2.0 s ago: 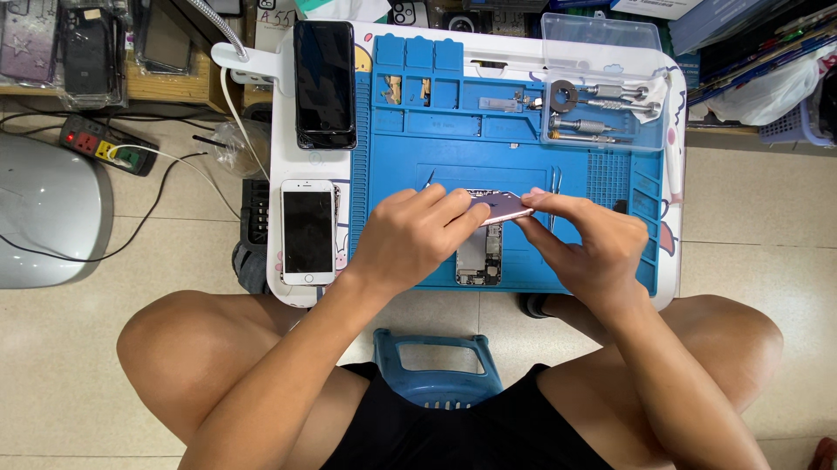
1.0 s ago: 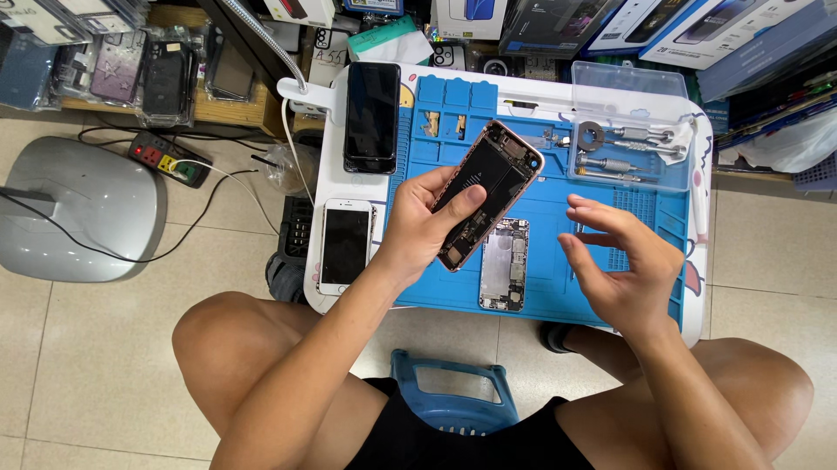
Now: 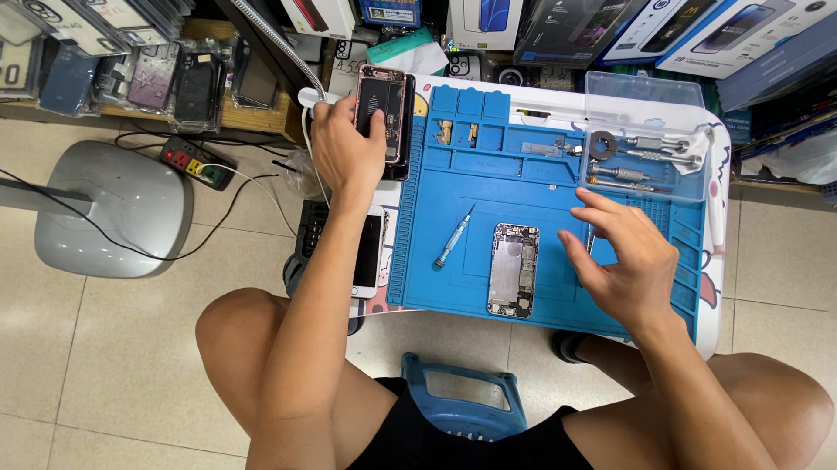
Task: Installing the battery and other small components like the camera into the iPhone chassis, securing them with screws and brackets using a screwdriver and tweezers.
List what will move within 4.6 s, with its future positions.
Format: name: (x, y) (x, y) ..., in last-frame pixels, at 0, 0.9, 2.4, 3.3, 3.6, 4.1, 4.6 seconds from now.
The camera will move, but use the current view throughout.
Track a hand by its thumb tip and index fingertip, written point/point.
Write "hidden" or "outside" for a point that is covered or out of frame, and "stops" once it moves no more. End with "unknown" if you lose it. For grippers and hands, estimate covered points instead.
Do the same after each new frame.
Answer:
curved metal tweezers: (590, 239) (589, 249) (555, 248) stops
left hand: (380, 116)/(356, 104) (488, 244)/(486, 232) (527, 270)/(523, 232) stops
right hand: (565, 230)/(571, 214) (584, 247)/(595, 228) (549, 241)/(541, 238) (546, 246)/(542, 245) stops

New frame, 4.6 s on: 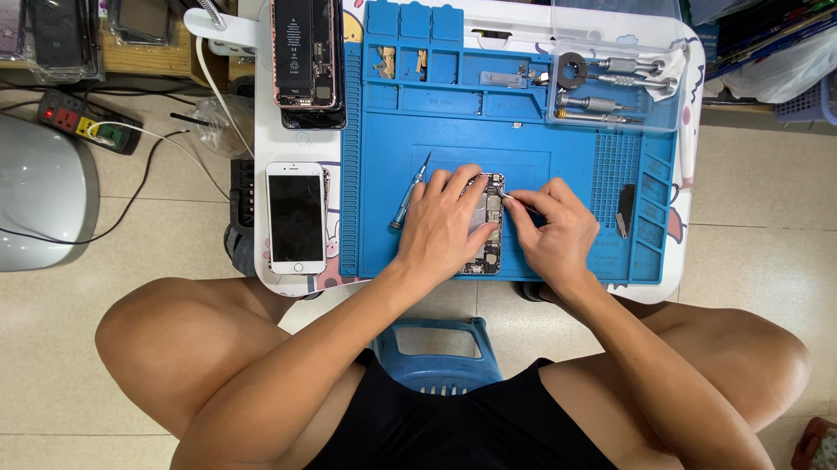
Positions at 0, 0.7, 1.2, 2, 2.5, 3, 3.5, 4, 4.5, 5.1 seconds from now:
curved metal tweezers: (522, 205) (522, 203) (521, 203) (525, 205) (543, 186) (543, 181) (540, 182) (534, 181) (530, 182) (537, 176)
left hand: (493, 225)/(484, 183) (492, 225)/(483, 182) (492, 225)/(482, 184) (493, 226)/(483, 183) (490, 226)/(482, 182) (485, 224)/(483, 182) (485, 223)/(484, 179) (486, 223)/(482, 180) (485, 223)/(480, 180) (494, 189)/(497, 162)
right hand: (509, 194)/(511, 196) (509, 195)/(510, 195) (508, 194)/(509, 193) (508, 193)/(513, 197) (527, 182)/(524, 175) (529, 174)/(522, 173) (527, 175)/(520, 174) (518, 173)/(520, 177) (517, 178)/(518, 177) (534, 164)/(526, 175)

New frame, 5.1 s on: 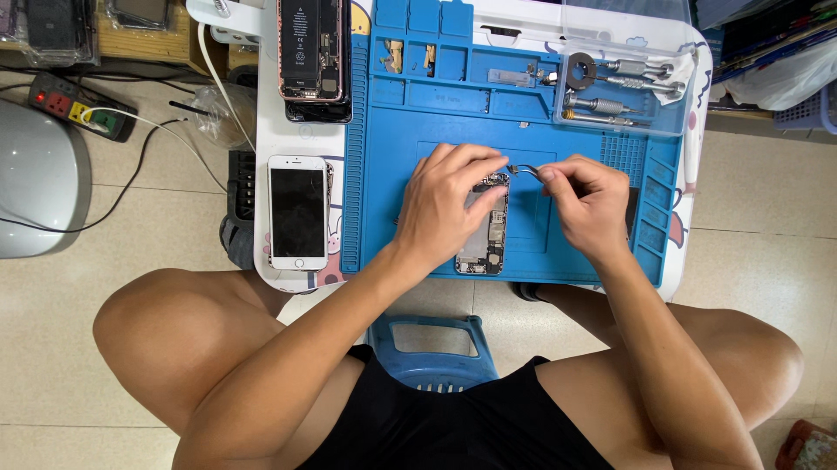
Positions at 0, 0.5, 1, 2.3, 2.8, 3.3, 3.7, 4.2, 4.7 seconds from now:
light blue precision screwdriver: (421, 188) (421, 188) (421, 188) (421, 188) (421, 188) (421, 188) (421, 188) (421, 188) (443, 188)
curved metal tweezers: (545, 178) (543, 190) (549, 185) (557, 148) (558, 147) (566, 151) (563, 150) (567, 153) (595, 153)
small black camera module: (511, 170) (507, 179) (505, 177) (525, 127) stops
left hand: (503, 189)/(507, 163) (505, 186)/(514, 168) (498, 183)/(508, 164) (481, 229)/(499, 201) (480, 233)/(498, 204) (480, 230)/(499, 207) (480, 232)/(499, 206) (481, 231)/(499, 207) (474, 211)/(488, 187)
right hand: (543, 165)/(535, 176) (536, 177)/(525, 188) (539, 184)/(531, 177) (555, 144)/(548, 141) (556, 143)/(551, 140) (554, 140)/(550, 135) (552, 139)/(549, 136) (552, 140)/(549, 136) (579, 147)/(578, 142)

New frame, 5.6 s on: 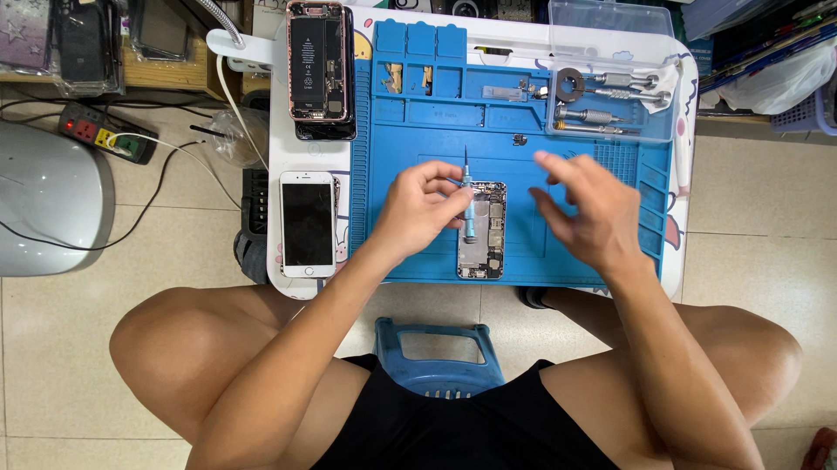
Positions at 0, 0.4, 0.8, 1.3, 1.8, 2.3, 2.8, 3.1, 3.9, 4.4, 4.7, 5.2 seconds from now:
light blue precision screwdriver: (468, 200) (532, 196) (555, 166) (522, 175) (512, 181) (508, 178) (512, 179) (503, 178) (512, 178) stops
left hand: (474, 195)/(466, 181) (489, 203)/(490, 198) (486, 231)/(485, 195) (487, 232)/(485, 196) (486, 234)/(485, 197) (487, 233)/(485, 196) (485, 236)/(487, 204) stops
right hand: (536, 187)/(535, 156) (530, 202)/(526, 190) (550, 149)/(556, 163) (508, 172)/(512, 173) (503, 177)/(506, 176) (497, 176)/(501, 167) (499, 172)/(497, 156) (492, 175)/(490, 156) (506, 183)/(505, 170) (501, 187)/(496, 172) (501, 189)/(496, 174) (499, 179)/(506, 170)

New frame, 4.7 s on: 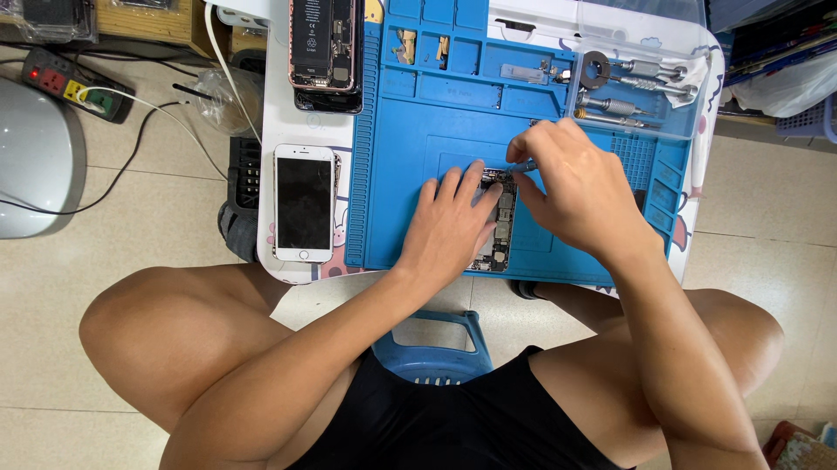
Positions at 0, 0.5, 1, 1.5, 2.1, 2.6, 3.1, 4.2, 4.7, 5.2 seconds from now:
light blue precision screwdriver: (527, 166) (531, 166) (529, 166) (528, 166) (525, 166) (525, 167) (545, 171) (535, 176) stops
right hand: (518, 175)/(517, 158) (518, 164)/(526, 155) (519, 177)/(520, 166) (515, 182)/(518, 154) (518, 175)/(517, 163) (508, 177)/(516, 157) (528, 175)/(535, 161) (524, 171)/(522, 159) stops

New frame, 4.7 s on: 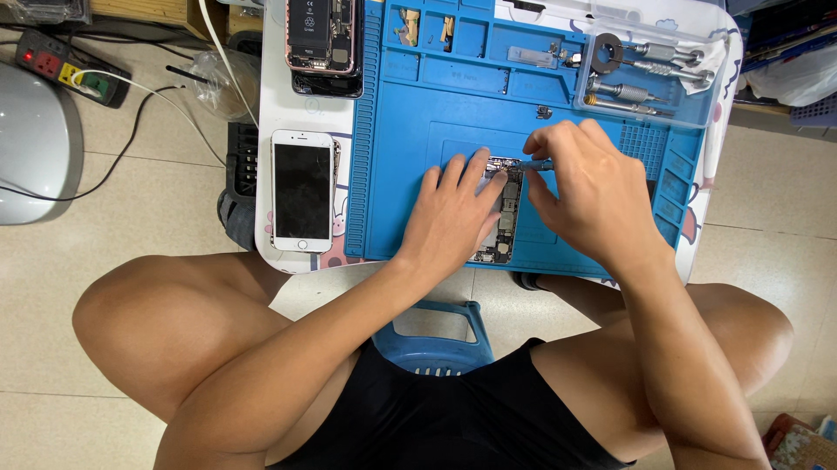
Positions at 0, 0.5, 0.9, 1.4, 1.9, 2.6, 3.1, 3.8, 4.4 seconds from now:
light blue precision screwdriver: (536, 164) (536, 165) (536, 166) (536, 164) (539, 164) (542, 164) (544, 165) (549, 163) (593, 163)
left hand: (496, 215)/(501, 177) (496, 215)/(500, 179) (496, 215)/(501, 179) (497, 215)/(501, 177) (497, 215)/(501, 178) (496, 215)/(502, 178) (496, 214)/(501, 178) (497, 215)/(501, 178) (511, 171)/(515, 156)
right hand: (530, 171)/(534, 152) (528, 163)/(532, 152) (529, 168)/(527, 154) (523, 174)/(530, 148) (530, 171)/(533, 155) (533, 174)/(535, 150) (527, 169)/(536, 148) (534, 169)/(538, 153) (580, 150)/(592, 156)

